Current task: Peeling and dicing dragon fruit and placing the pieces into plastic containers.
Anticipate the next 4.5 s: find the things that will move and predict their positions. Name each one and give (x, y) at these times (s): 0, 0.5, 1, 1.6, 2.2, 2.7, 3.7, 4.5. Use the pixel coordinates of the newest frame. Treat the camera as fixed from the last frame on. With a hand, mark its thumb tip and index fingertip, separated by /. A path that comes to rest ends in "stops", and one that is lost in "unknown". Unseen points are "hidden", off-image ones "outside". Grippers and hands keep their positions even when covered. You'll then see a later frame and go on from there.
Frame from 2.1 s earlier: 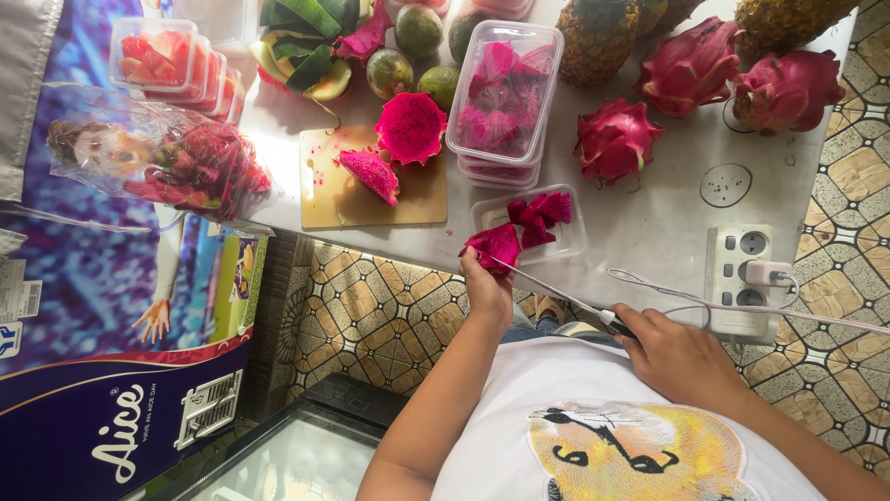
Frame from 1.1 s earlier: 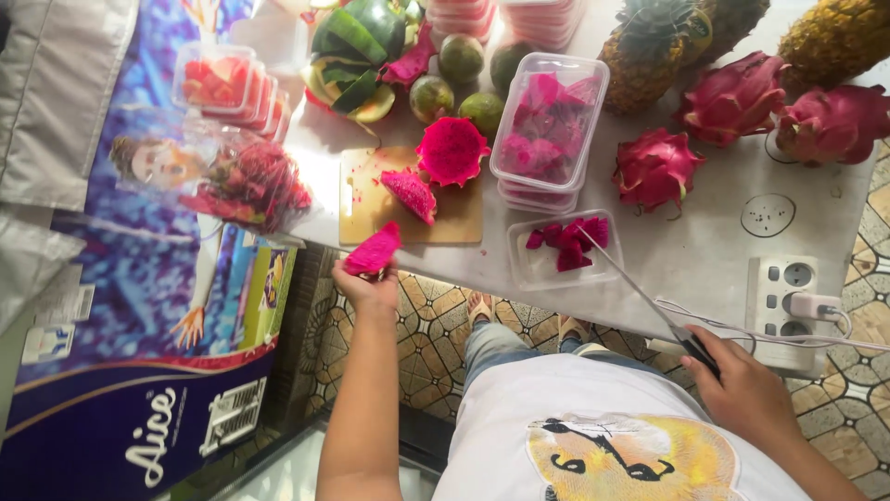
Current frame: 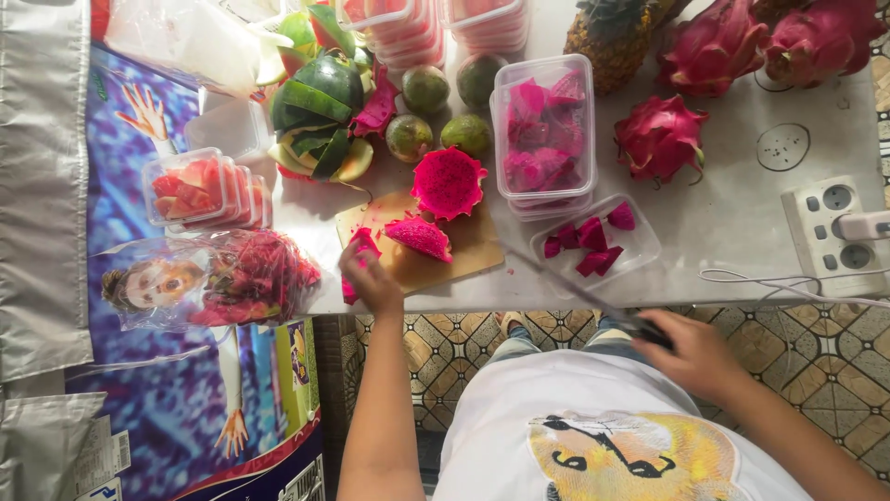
kitchen knife with black handle: (591, 299) (462, 238) (459, 235) (497, 233) (568, 251) (564, 255) (554, 268) (493, 193)
larger dragon fruit wedge with peel: (420, 237) (431, 245) (435, 260) (462, 280) (430, 258) (427, 266) (420, 283) (453, 294)
left hand: (363, 253)/(360, 242) (403, 242)/(409, 255) (406, 259)/(424, 262) (440, 290)/(460, 268) (422, 287)/(404, 251) (420, 296)/(404, 256) (401, 311)/(404, 264) (406, 297)/(443, 276)
right hand: (637, 347)/(633, 326) (485, 281)/(479, 262) (481, 281)/(466, 257) (524, 290)/(506, 265) (617, 297)/(625, 295) (625, 300)/(633, 288) (607, 309)/(622, 318) (496, 270)/(506, 257)

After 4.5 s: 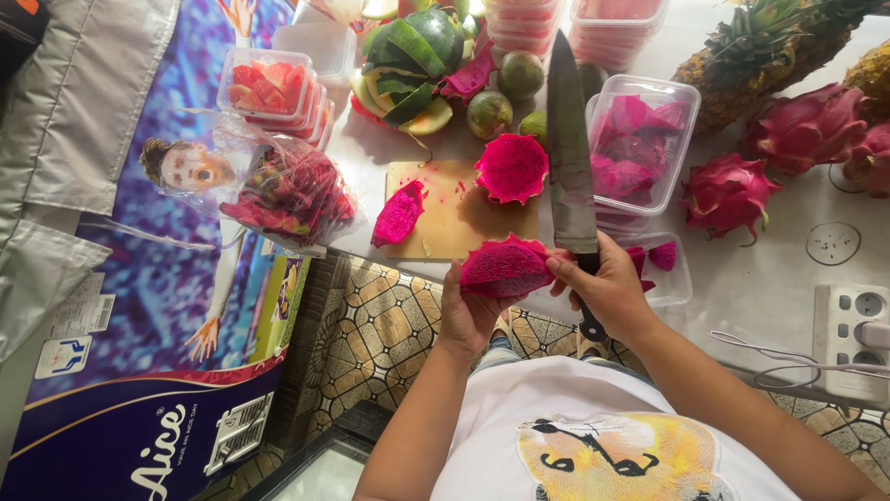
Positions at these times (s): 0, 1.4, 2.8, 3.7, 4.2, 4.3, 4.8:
kitchen knife with black handle: (573, 188) (546, 197) (592, 273) (589, 305) (594, 301) (602, 286) (627, 322)
larger dragon fruit wedge with peel: (506, 267) (483, 284) (494, 257) (497, 271) (501, 269) (496, 261) (546, 286)
left hand: (452, 257)/(492, 251) (429, 277)/(459, 276) (440, 231)/(491, 235) (452, 244)/(485, 243) (458, 244)/(487, 242) (450, 245)/(486, 240) (514, 285)/(520, 283)
right hand: (549, 261)/(561, 252) (520, 271)/(535, 253) (637, 326)/(640, 316) (651, 343)/(660, 324) (651, 341)/(664, 325) (657, 338)/(669, 331) (676, 379)/(688, 377)

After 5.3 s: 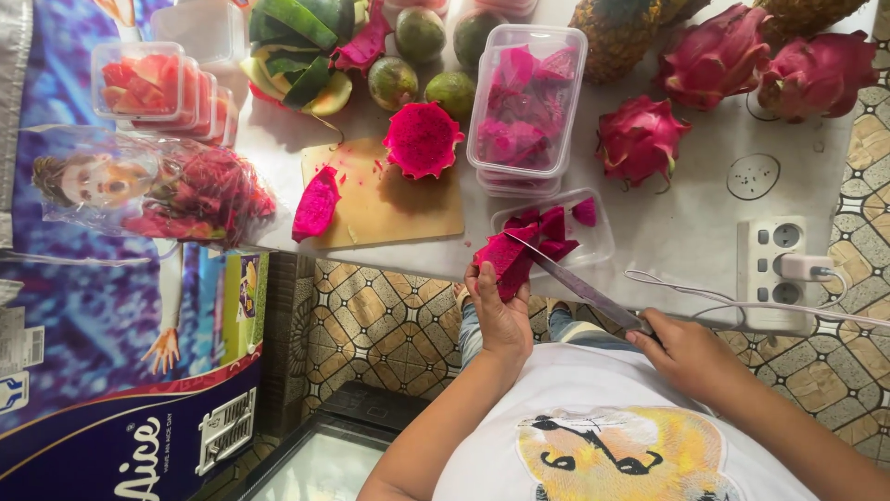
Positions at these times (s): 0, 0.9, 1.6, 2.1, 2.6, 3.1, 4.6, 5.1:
kitchen knife with black handle: (584, 289) (606, 278) (615, 264) (653, 283) (579, 272) (573, 283) (574, 315) (582, 324)
larger dragon fruit wedge with peel: (505, 260) (490, 258) (471, 263) (477, 263) (499, 250) (495, 246) (502, 261) (506, 260)
left hand: (484, 268)/(481, 259) (486, 260)/(471, 252) (453, 267)/(449, 259) (450, 271)/(454, 256) (466, 271)/(472, 242) (469, 268)/(469, 244) (473, 285)/(476, 257) (482, 275)/(484, 260)
right hand: (630, 337)/(653, 342) (648, 319)/(675, 326) (667, 321)/(654, 278) (730, 349)/(701, 306) (628, 324)/(622, 299) (635, 335)/(632, 313) (642, 367)/(634, 343) (625, 359)/(635, 359)

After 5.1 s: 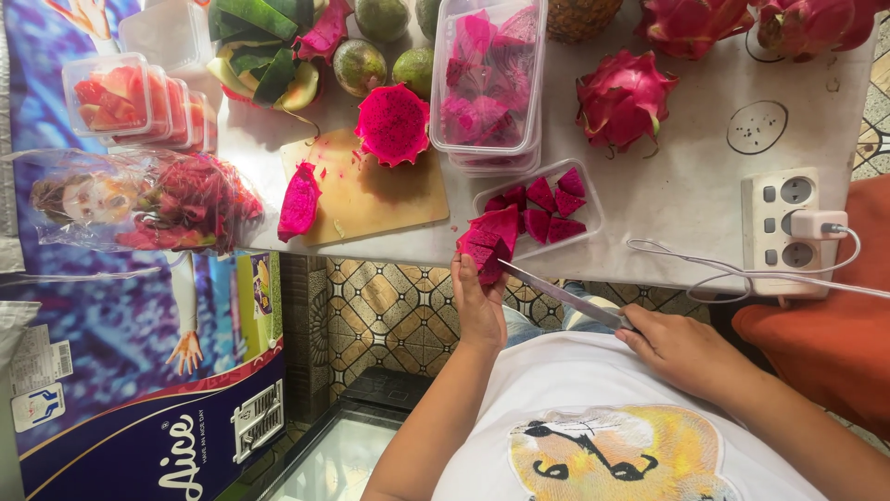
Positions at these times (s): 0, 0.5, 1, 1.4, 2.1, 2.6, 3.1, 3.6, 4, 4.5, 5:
kitchen knife with black handle: (576, 302) (594, 299) (634, 266) (591, 292) (583, 306) (585, 311) (588, 303) (627, 273) (595, 271) (406, 219) (375, 174)
larger dragon fruit wedge with peel: (488, 244) (506, 249) (480, 255) (497, 239) (498, 226) (501, 234) (500, 235) (492, 253) (371, 255) (285, 201) (300, 191)
left hand: (462, 262)/(469, 244) (476, 252)/(488, 242) (443, 269)/(458, 252) (458, 260)/(481, 235) (464, 254)/(476, 227) (474, 253)/(479, 241) (482, 242)/(487, 243) (472, 252)/(476, 254) (334, 275)/(350, 260) (231, 227)/(280, 218) (282, 208)/(277, 225)
right hand: (621, 335)/(634, 335) (646, 336)/(654, 338) (680, 315)/(689, 315) (664, 343)/(652, 308) (643, 350)/(635, 326) (637, 352)/(648, 354) (643, 357)/(653, 339) (672, 323)/(691, 321) (648, 317)/(651, 298) (460, 287)/(441, 235) (409, 210)/(392, 191)

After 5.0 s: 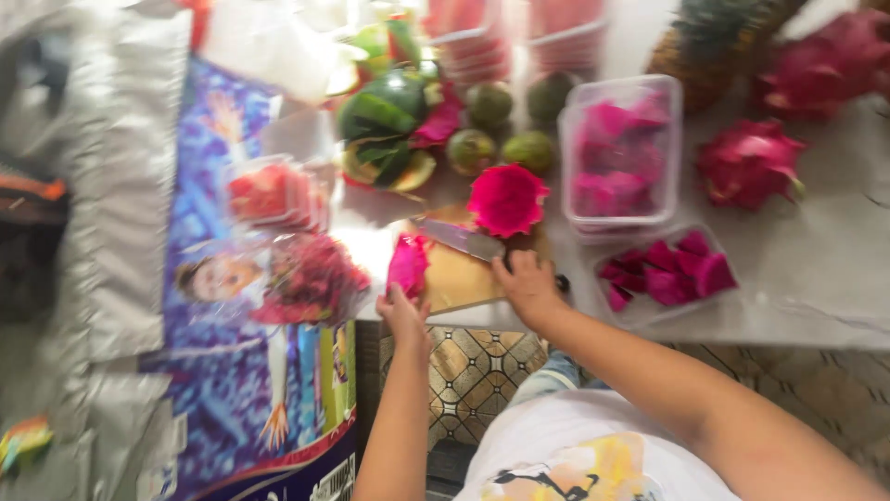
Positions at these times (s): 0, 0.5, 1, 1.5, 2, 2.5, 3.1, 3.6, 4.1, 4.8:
left hand: (393, 283)/(382, 298) (480, 303)/(489, 302) (595, 297)/(584, 293) (596, 294)/(584, 287) (592, 291)/(594, 299) (596, 284)/(588, 291) (597, 287)/(592, 289) (599, 287)/(595, 292) (603, 293)/(595, 298) (598, 285)/(591, 287)
right hand: (513, 278)/(496, 262) (747, 283)/(732, 258) (727, 285)/(707, 258) (727, 286)/(704, 260) (740, 283)/(715, 260) (746, 282)/(718, 259) (735, 268)/(713, 230) (741, 275)/(711, 237) (746, 271)/(714, 233) (739, 276)/(710, 235)

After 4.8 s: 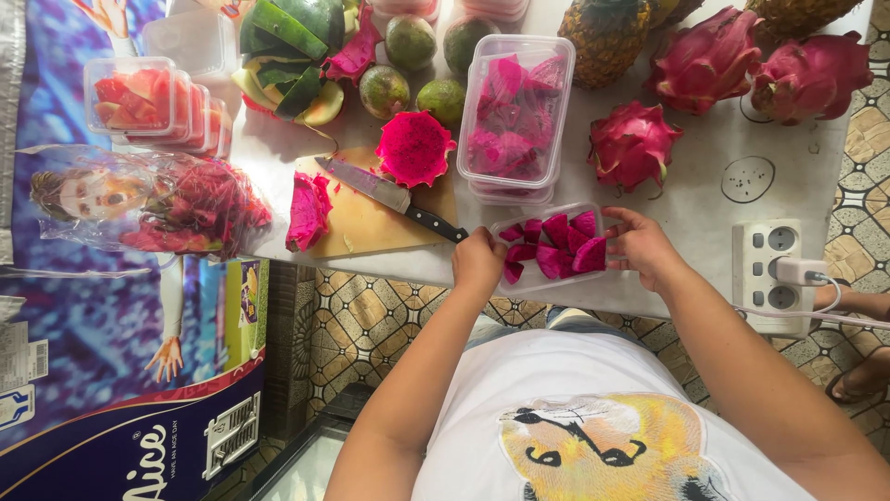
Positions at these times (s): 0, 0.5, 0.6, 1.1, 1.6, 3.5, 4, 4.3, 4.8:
clear plastic container of diced dragon fruit: (548, 246) (551, 247) (548, 247) (497, 258) (492, 263) hidden hidden (524, 236) (524, 236)
empty clear plastic container: hidden hidden hidden (569, 245) (622, 240) hidden hidden hidden (640, 225)
clear plastic lid: hidden hidden hidden hidden hidden (165, 13) outside outside (90, 21)
left hand: (496, 245)/(491, 247) (492, 232)/(486, 230) (486, 232)/(488, 225) (436, 252)/(453, 239) (445, 268)/(459, 262) (204, 31)/(215, 43) (169, 12)/(187, 27) outside (76, 64)/(72, 70)
right hand: (618, 251)/(603, 211) (618, 254)/(601, 212) (620, 254)/(601, 213) (602, 247)/(600, 220) (651, 244)/(649, 208) unknown

